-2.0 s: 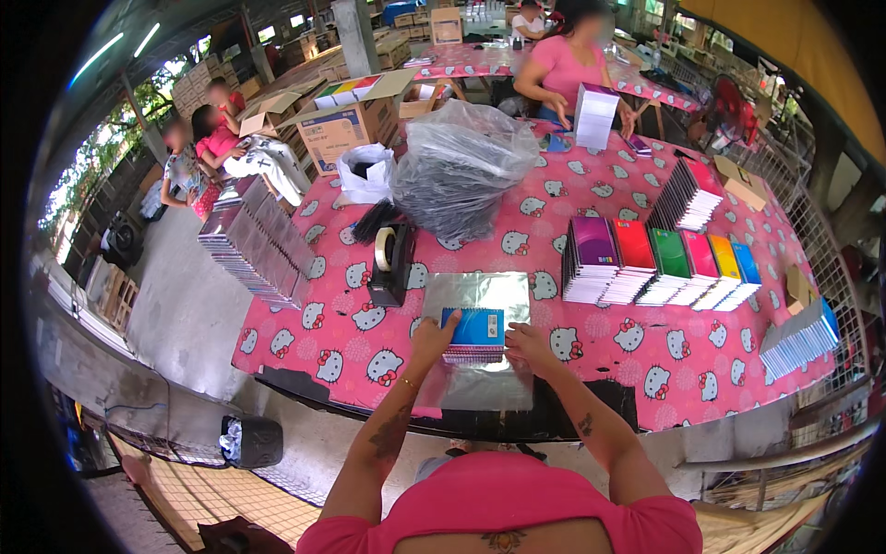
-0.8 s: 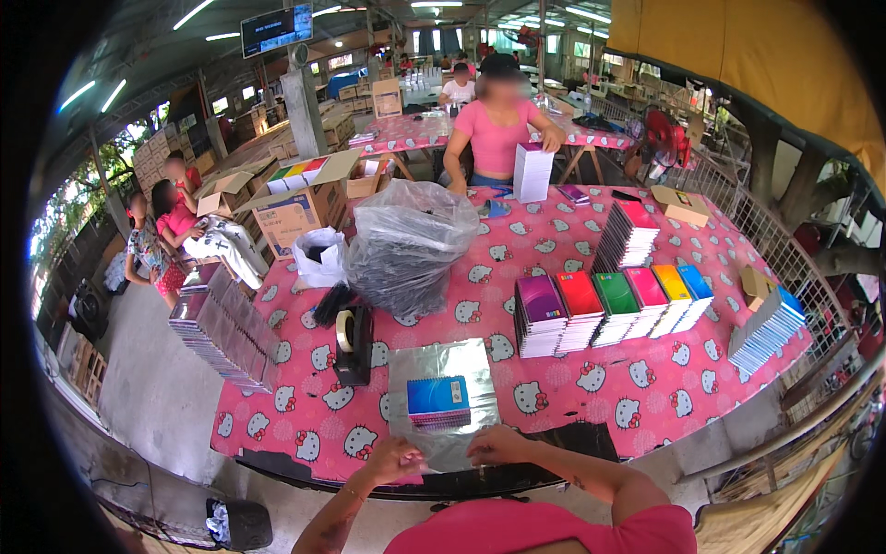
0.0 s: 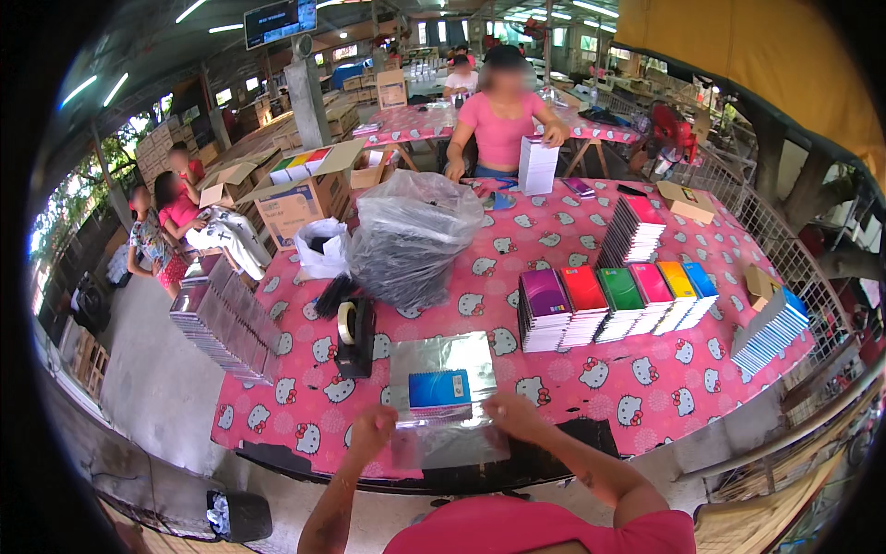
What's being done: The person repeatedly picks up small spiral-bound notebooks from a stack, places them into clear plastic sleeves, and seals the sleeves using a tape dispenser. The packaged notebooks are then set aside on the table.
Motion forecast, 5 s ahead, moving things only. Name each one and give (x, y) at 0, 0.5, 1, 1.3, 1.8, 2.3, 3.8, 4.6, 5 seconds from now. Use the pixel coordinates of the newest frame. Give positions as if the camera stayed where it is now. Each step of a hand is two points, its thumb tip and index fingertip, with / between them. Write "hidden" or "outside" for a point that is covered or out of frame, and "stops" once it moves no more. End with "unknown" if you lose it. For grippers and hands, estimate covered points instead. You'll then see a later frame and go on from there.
left hand: (394, 419)/(396, 415) (397, 390)/(399, 390) (441, 356)/(440, 351) (442, 353)/(442, 339) (445, 348)/(442, 342) (439, 350)/(441, 339) (445, 414)/(437, 391) (342, 368)/(344, 372) (341, 373)/(345, 375)
right hand: (486, 411)/(486, 406) (440, 427)/(439, 405) (442, 428)/(438, 407) (445, 429)/(437, 407) (446, 427)/(438, 406) (445, 427)/(437, 408) (462, 415)/(456, 393) (460, 414)/(458, 398) (461, 417)/(457, 401)

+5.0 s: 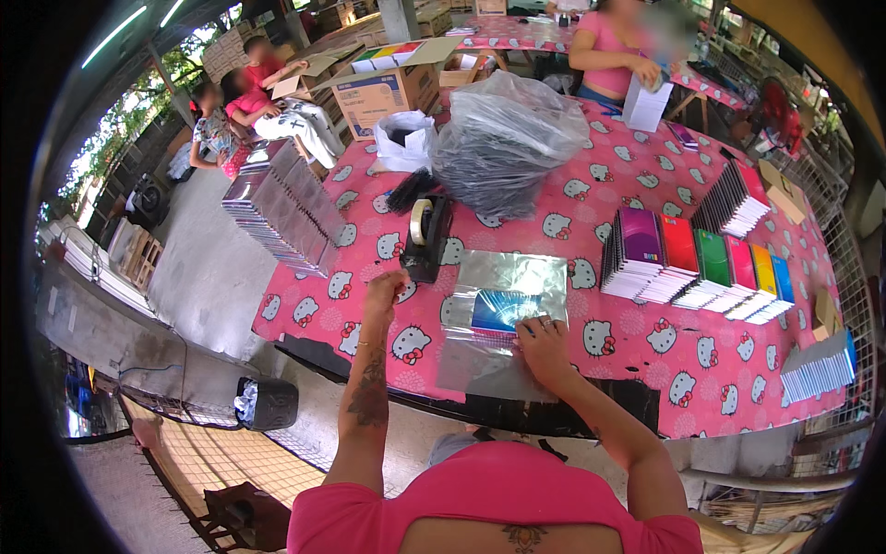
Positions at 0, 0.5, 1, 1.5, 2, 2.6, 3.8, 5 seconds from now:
stack of small spiral notebooks: (508, 314) (502, 314) (504, 314) (505, 313) (504, 312) (503, 313) (500, 335) (503, 326)
clear plastic sleeve: (504, 314) (500, 314) (501, 314) (505, 313) (504, 312) (503, 313) (497, 332) (503, 323)
left hand: (401, 275)/(405, 277) (412, 267)/(410, 272) (415, 276)/(412, 275) (502, 326)/(482, 319) (521, 345)/(522, 324) (513, 348)/(521, 326) (417, 262)/(411, 250) (477, 308)/(486, 302)
right hand: (519, 345)/(520, 327) (518, 343)/(519, 326) (518, 343)/(519, 327) (513, 342)/(519, 319) (511, 297)/(525, 280) (513, 302)/(528, 290) (502, 338)/(505, 320) (524, 343)/(544, 295)

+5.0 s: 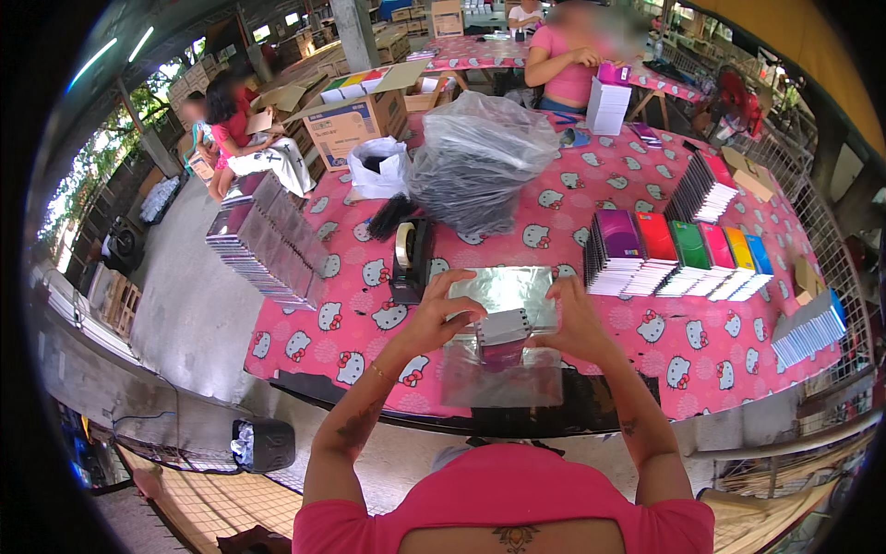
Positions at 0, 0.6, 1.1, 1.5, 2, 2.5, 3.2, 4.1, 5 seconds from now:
left hand: (474, 322)/(482, 315) (486, 305)/(480, 283) (495, 350)/(497, 320) (495, 322)/(491, 311) (415, 277)/(405, 272) (382, 290)/(378, 294) (506, 322)/(499, 289) (428, 285)/(425, 279) (481, 329)/(488, 319)
right hand: (524, 350)/(537, 302) (518, 318)/(513, 296) (513, 347)/(506, 321) (510, 337)/(506, 308) (504, 322)/(509, 298) (506, 323)/(511, 301) (512, 314)/(516, 296) (530, 321)/(529, 299) (485, 354)/(489, 328)

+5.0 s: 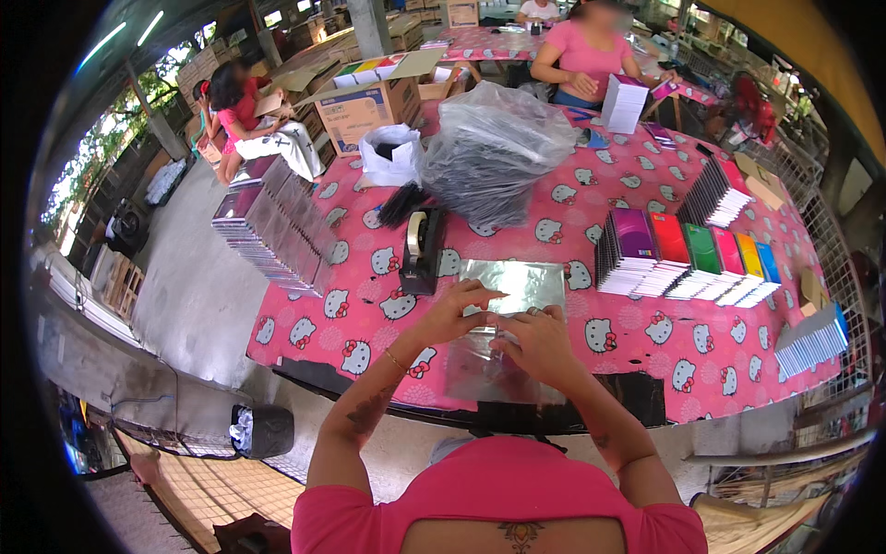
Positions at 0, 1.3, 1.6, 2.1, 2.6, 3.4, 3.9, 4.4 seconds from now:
stack of small spiral notebooks: (500, 337) (516, 343) (516, 338) (518, 331) (519, 338) (514, 334) (510, 336) (519, 335)
clear plastic sleeve: (500, 334) (516, 340) (517, 335) (519, 328) (520, 335) (514, 331) (511, 333) (519, 332)
left hand: (491, 323)/(499, 313) (517, 324)/(527, 317) (517, 313)/(503, 271) (507, 334)/(511, 312) (514, 333)/(512, 325) (414, 275)/(401, 266) (389, 289)/(389, 292) (514, 319)/(510, 307)
right hand: (495, 349)/(499, 322) (527, 361)/(520, 336) (534, 340)/(529, 316) (523, 344)/(517, 297) (525, 340)/(525, 316) (519, 321)/(518, 304) (522, 321)/(522, 304) (523, 321)/(529, 303)

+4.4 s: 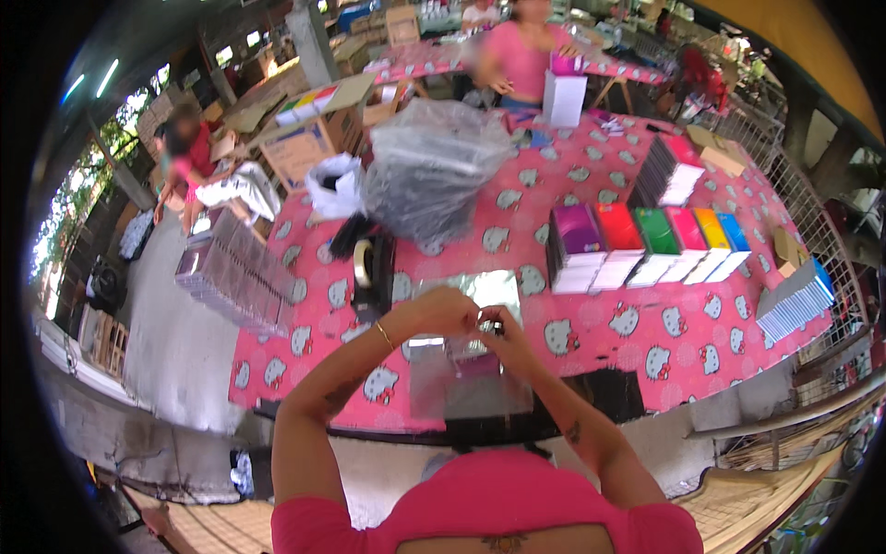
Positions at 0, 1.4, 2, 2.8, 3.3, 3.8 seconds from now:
stack of small spiral notebooks: (473, 349) (273, 359) (265, 350) stops
clear plastic sleeve: (473, 346) (273, 359) (265, 350) stops
stack of small spiral notebooks: hidden hidden hidden (720, 310) (698, 337) (687, 338)
left hand: (468, 334)/(463, 322) (290, 362)/(259, 370) (323, 347)/(305, 343) (705, 273)/(714, 257) (663, 285)/(671, 262) (692, 312)/(681, 307)
right hand: (477, 334)/(481, 315) (471, 370)/(472, 354) (578, 348)/(585, 342) (702, 339)/(704, 328) (692, 263)/(696, 245) (692, 327)/(694, 313)

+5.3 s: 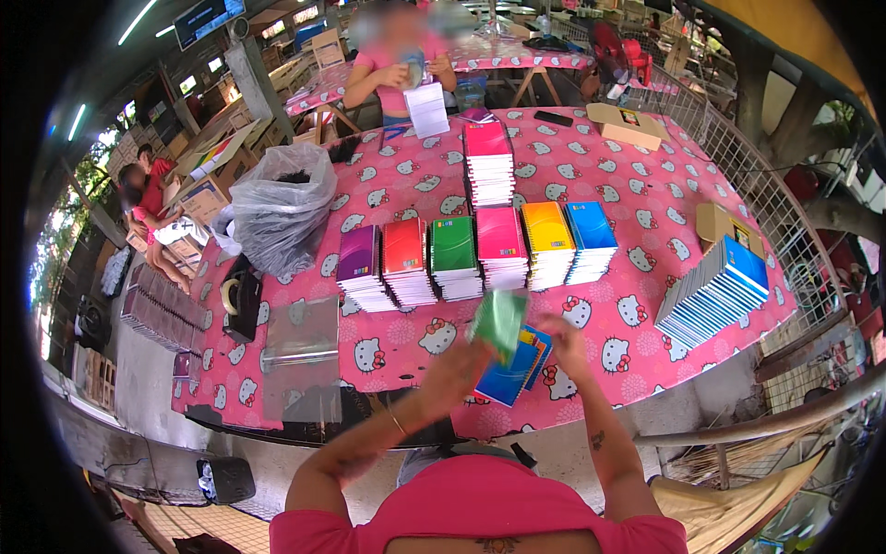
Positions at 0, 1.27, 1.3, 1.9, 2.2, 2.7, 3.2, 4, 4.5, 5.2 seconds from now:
stack of small spiral notebooks: (512, 364) (510, 359) (513, 363) (446, 379) (311, 378) (300, 383) (299, 381) (297, 367) (310, 352) (309, 351)
left hand: (476, 369)/(489, 351) (510, 405)/(519, 382) (517, 403)/(524, 378) (425, 406)/(422, 368) (317, 401)/(298, 368) (308, 402)/(290, 368) (306, 401)/(289, 355) (290, 364)/(277, 351) (295, 337)/(291, 351) (291, 398)/(293, 395)
right hand: (553, 336)/(544, 323) (544, 360)/(546, 354) (546, 360)/(547, 355) (452, 365)/(447, 359) (327, 375)/(333, 339) (299, 404)/(312, 364) (308, 401)/(317, 363) (319, 388)/(317, 343) (339, 352)/(348, 334) (335, 406)/(335, 397)

